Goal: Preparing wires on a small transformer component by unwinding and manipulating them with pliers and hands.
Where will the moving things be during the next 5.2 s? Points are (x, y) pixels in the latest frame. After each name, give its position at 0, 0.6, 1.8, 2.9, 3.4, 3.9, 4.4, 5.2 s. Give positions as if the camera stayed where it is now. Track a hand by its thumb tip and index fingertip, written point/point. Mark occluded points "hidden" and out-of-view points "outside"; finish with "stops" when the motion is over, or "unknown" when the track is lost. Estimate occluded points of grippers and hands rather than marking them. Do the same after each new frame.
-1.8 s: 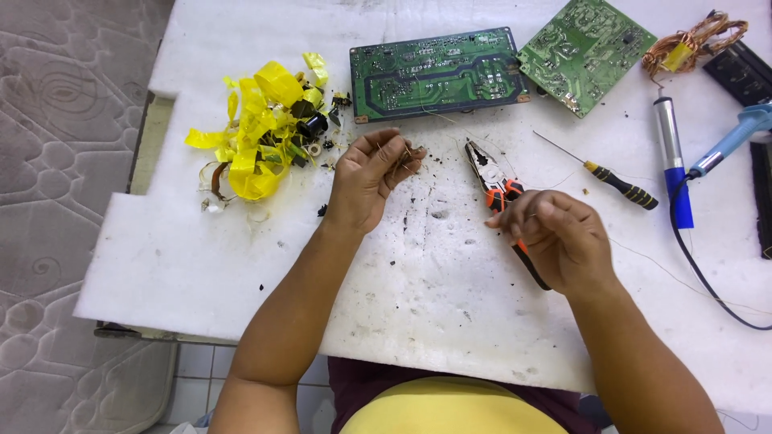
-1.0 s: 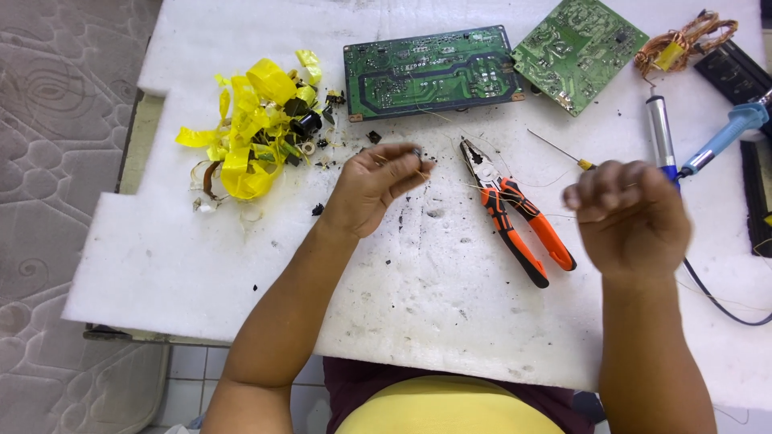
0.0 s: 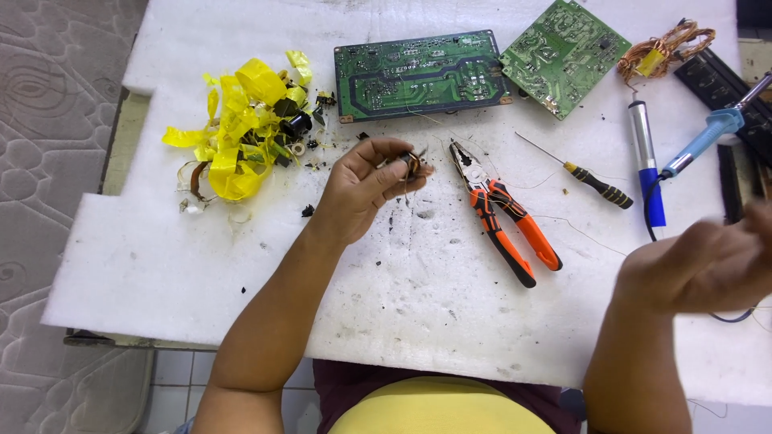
small copper-wound transformer bobbin: (410, 164) (431, 178) (392, 148) (431, 190) (458, 236) (411, 182) (439, 204) (427, 175)
thin copper wire strand: hidden (438, 232) (462, 225) (442, 232) (494, 207) (486, 213) (574, 230) (434, 219)
left hand: (404, 168)/(409, 150) (422, 181)/(424, 159) (383, 144)/(389, 134) (425, 181)/(425, 172) (455, 230)/(467, 211) (405, 179)/(415, 165) (438, 214)/(444, 190) (421, 174)/(426, 159)

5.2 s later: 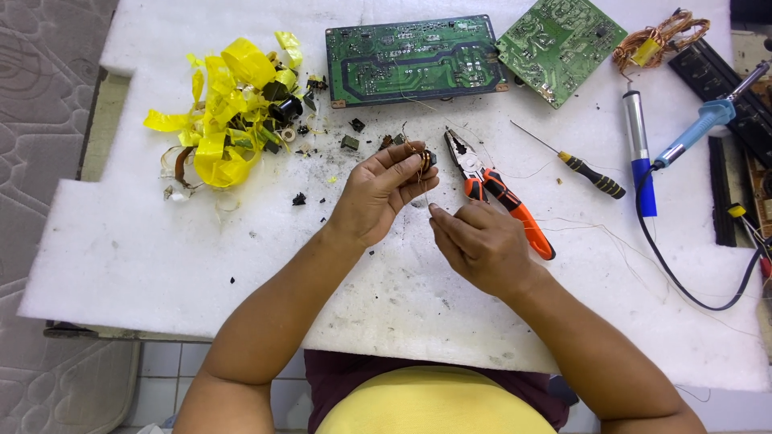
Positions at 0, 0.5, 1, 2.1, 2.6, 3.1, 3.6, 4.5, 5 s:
small copper-wound transformer bobbin: (423, 162) (405, 150) (436, 185) (422, 163) (425, 177) (429, 173) (429, 177) (405, 152) (439, 185)
thin copper wire strand: (431, 207) (453, 205) (580, 223) (460, 202) (482, 189) (581, 264) (444, 203) (476, 191) (593, 268)
left hand: (417, 161)/(422, 146) (403, 148)/(409, 144) (440, 195)/(434, 176) (408, 153)/(402, 137) (421, 186)/(430, 161) (434, 185)/(432, 160) (430, 172)/(435, 160) (393, 141)/(399, 136) (434, 185)/(447, 169)
right hand: (439, 220)/(434, 216) (462, 212)/(453, 208) (460, 209)/(468, 177) (468, 204)/(462, 206) (490, 196)/(485, 192) (461, 203)/(479, 162) (453, 209)/(446, 205) (483, 197)/(479, 189) (471, 199)/(477, 167)

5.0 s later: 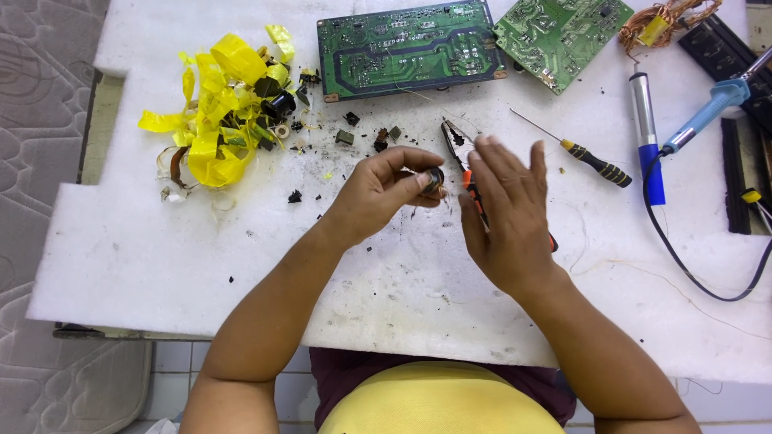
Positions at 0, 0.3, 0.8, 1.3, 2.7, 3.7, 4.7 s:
small copper-wound transformer bobbin: (432, 180) (432, 202) (420, 166) (407, 172) (417, 175) (385, 148) (426, 183)
thin copper wire strand: (591, 263) (450, 194) (437, 202) (461, 185) (452, 197) (465, 190) (441, 178)
left hand: (427, 179)/(439, 162) (434, 217)/(445, 182) (414, 163)/(417, 151) (406, 173)/(418, 161) (420, 164)/(425, 155) (386, 132)/(376, 122) (429, 205)/(432, 161)
right hand: (464, 193)/(469, 161) (457, 200)/(452, 188) (448, 205)/(439, 205) (475, 191)/(461, 183) (456, 199)/(457, 200) (469, 193)/(469, 190) (447, 194)/(441, 176)

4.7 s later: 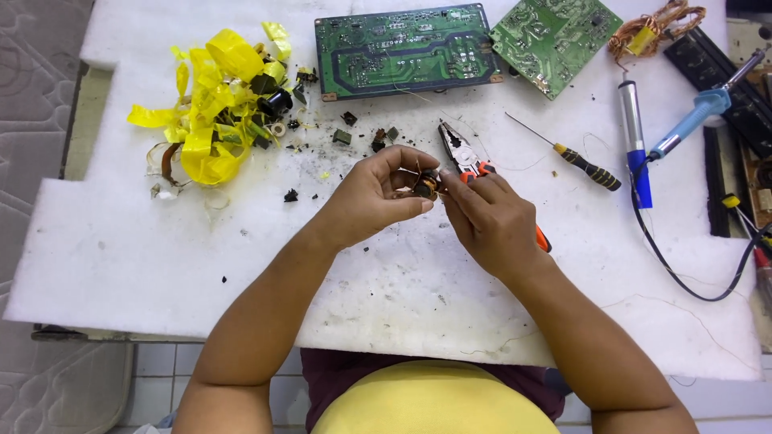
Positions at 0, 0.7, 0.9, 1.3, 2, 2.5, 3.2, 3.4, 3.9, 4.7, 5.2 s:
small copper-wound transformer bobbin: (428, 184) (421, 181) (390, 155) (412, 168) (390, 140) (393, 164) (392, 140) (390, 137) (399, 141) (385, 139) (398, 150)
thin copper wire strand: (443, 180) (439, 191) (437, 195) (470, 170) (608, 302) (413, 164) (414, 170) (413, 162) (560, 202) (400, 175) (439, 139)
left hand: (431, 206)/(434, 162) (425, 189)/(427, 171) (391, 137)/(390, 127) (407, 177)/(411, 157) (395, 157)/(399, 121) (397, 180)/(395, 113) (381, 133)/(378, 114) (377, 128)/(369, 110) (400, 144)/(394, 122) (378, 128)/(377, 131) (395, 163)/(409, 131)
right hand: (447, 196)/(442, 178) (445, 199)/(439, 194) (445, 202)/(438, 199) (486, 185)/(473, 166) (464, 189)/(482, 149) (419, 165)/(414, 162) (423, 169)/(421, 167) (425, 167)/(416, 158) (418, 166)/(420, 139) (409, 179)/(405, 178) (447, 148)/(441, 143)

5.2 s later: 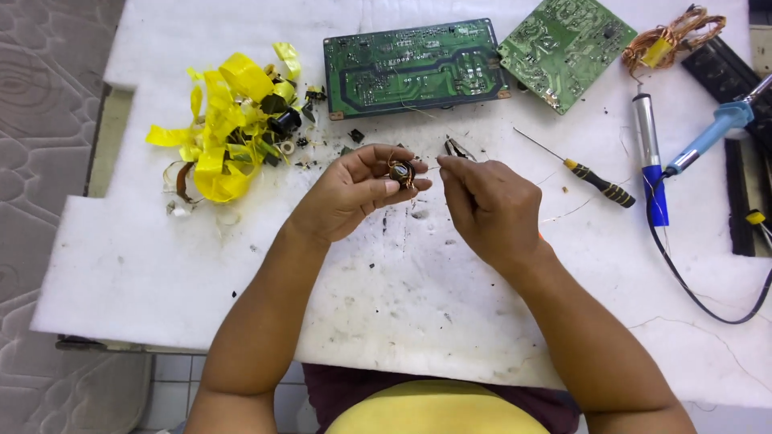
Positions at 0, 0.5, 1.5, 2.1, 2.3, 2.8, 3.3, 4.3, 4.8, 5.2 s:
small copper-wound transformer bobbin: (401, 172) (376, 151) (334, 123) (403, 182) (405, 181) (389, 160) (376, 176) (390, 180) (404, 186) (389, 160)
thin copper wire strand: (439, 163) (387, 212) (412, 176) (417, 186) (419, 187) (398, 205) (436, 173) (417, 188) (422, 181) (403, 204)
left hand: (398, 185)/(411, 154) (372, 150)/(369, 127) (330, 124)/(321, 115) (415, 197)/(401, 167) (407, 198)/(406, 167) (380, 158)/(385, 145) (391, 195)/(396, 171) (411, 180)/(407, 158) (405, 188)/(406, 164) (384, 160)/(382, 141)
right hand: (448, 171)/(442, 166) (401, 214)/(394, 212) (423, 178)/(415, 174) (417, 192)/(413, 173) (418, 191)/(417, 182) (403, 206)/(404, 207) (442, 175)/(438, 176) (416, 192)/(417, 191) (429, 189)/(426, 182) (414, 204)/(408, 206)

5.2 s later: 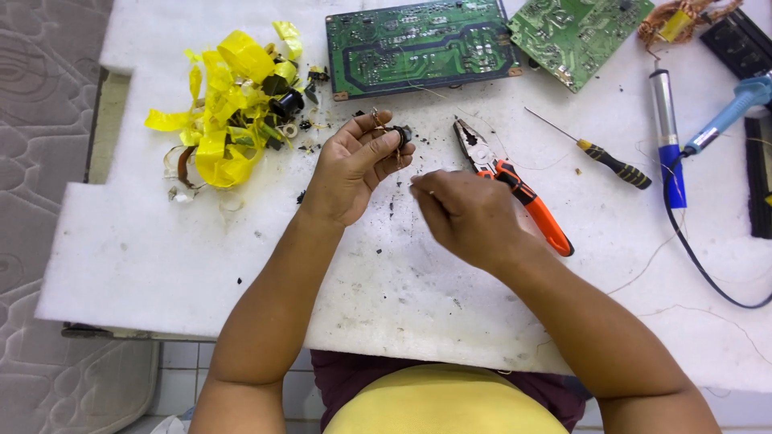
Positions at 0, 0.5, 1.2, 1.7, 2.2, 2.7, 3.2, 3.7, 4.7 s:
small copper-wound transformer bobbin: (397, 137) (379, 127) (411, 147) (414, 156) (401, 142) (409, 161) (375, 131) (407, 136) (401, 138)
thin copper wire strand: (413, 183) (408, 187) (650, 278) (425, 161) (409, 182) (449, 149) (432, 168) (425, 156) (410, 182)
left hand: (392, 137)/(389, 117) (368, 116)/(379, 115) (419, 160)/(420, 128) (419, 169)/(413, 140) (394, 134)/(397, 129) (412, 166)/(415, 134) (358, 110)/(368, 104) (402, 138)/(404, 126) (394, 137)/(395, 121)
right hand: (424, 183)/(418, 185) (421, 183)/(412, 186) (419, 195)/(432, 155) (429, 172)/(424, 143) (419, 183)/(416, 186) (457, 152)/(449, 153) (438, 168)/(435, 166) (425, 174)/(426, 144) (418, 181)/(413, 185)

